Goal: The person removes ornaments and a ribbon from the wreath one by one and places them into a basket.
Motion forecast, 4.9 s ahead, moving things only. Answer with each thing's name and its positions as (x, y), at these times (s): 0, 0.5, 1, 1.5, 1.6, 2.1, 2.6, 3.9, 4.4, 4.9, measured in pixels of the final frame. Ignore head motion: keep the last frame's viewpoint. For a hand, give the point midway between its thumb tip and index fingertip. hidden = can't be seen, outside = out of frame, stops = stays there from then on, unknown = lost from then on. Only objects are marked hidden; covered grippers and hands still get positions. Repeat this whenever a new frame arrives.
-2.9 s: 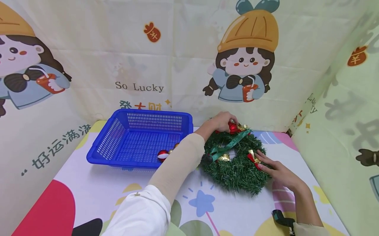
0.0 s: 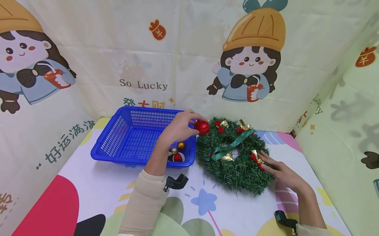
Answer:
solid red ball ornament: (203, 127) (187, 129) (180, 132) (175, 133) (175, 133) (171, 136) (170, 139) (170, 143) stops
left hand: (204, 127) (187, 129) (180, 133) (175, 133) (175, 133) (170, 136) (169, 139) (169, 142) (170, 141) (172, 137)

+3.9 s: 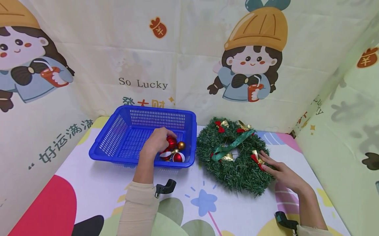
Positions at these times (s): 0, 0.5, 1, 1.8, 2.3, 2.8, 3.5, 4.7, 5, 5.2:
left hand: (169, 142) (170, 141) (172, 137) (189, 130) (204, 138) (214, 146) (218, 153) (216, 154) (217, 152) (217, 151)

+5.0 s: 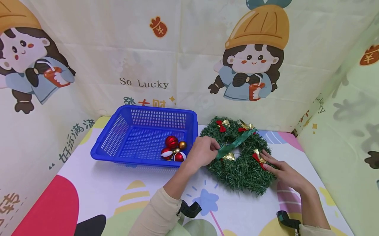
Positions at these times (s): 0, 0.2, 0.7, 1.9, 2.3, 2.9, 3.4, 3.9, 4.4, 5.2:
green satin ribbon: (234, 144) (234, 144) (234, 142) (223, 137) (218, 135) (210, 135) (198, 131) (187, 133) (180, 132) (173, 132)
left hand: (219, 152) (219, 150) (218, 146) (201, 134) (195, 131) (187, 127) (176, 123) (164, 119) (151, 117) (138, 117)

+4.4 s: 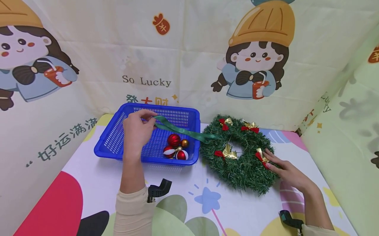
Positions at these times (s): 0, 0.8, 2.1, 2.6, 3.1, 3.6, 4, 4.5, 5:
green satin ribbon: (182, 130) (175, 131) (163, 136) (166, 142) (170, 142) (178, 144) (178, 144) (178, 144) (194, 138)
left hand: (154, 116) (140, 115) (130, 117) (149, 118) (167, 124) (179, 132) (185, 135) (192, 139) (193, 142)

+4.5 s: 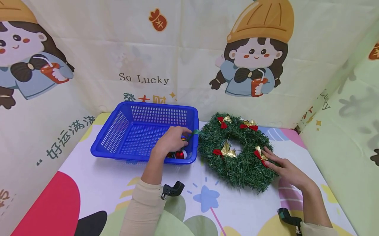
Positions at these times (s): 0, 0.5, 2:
green satin ribbon: (191, 134) (192, 137) (175, 146)
left hand: (190, 138) (191, 141) (164, 137)

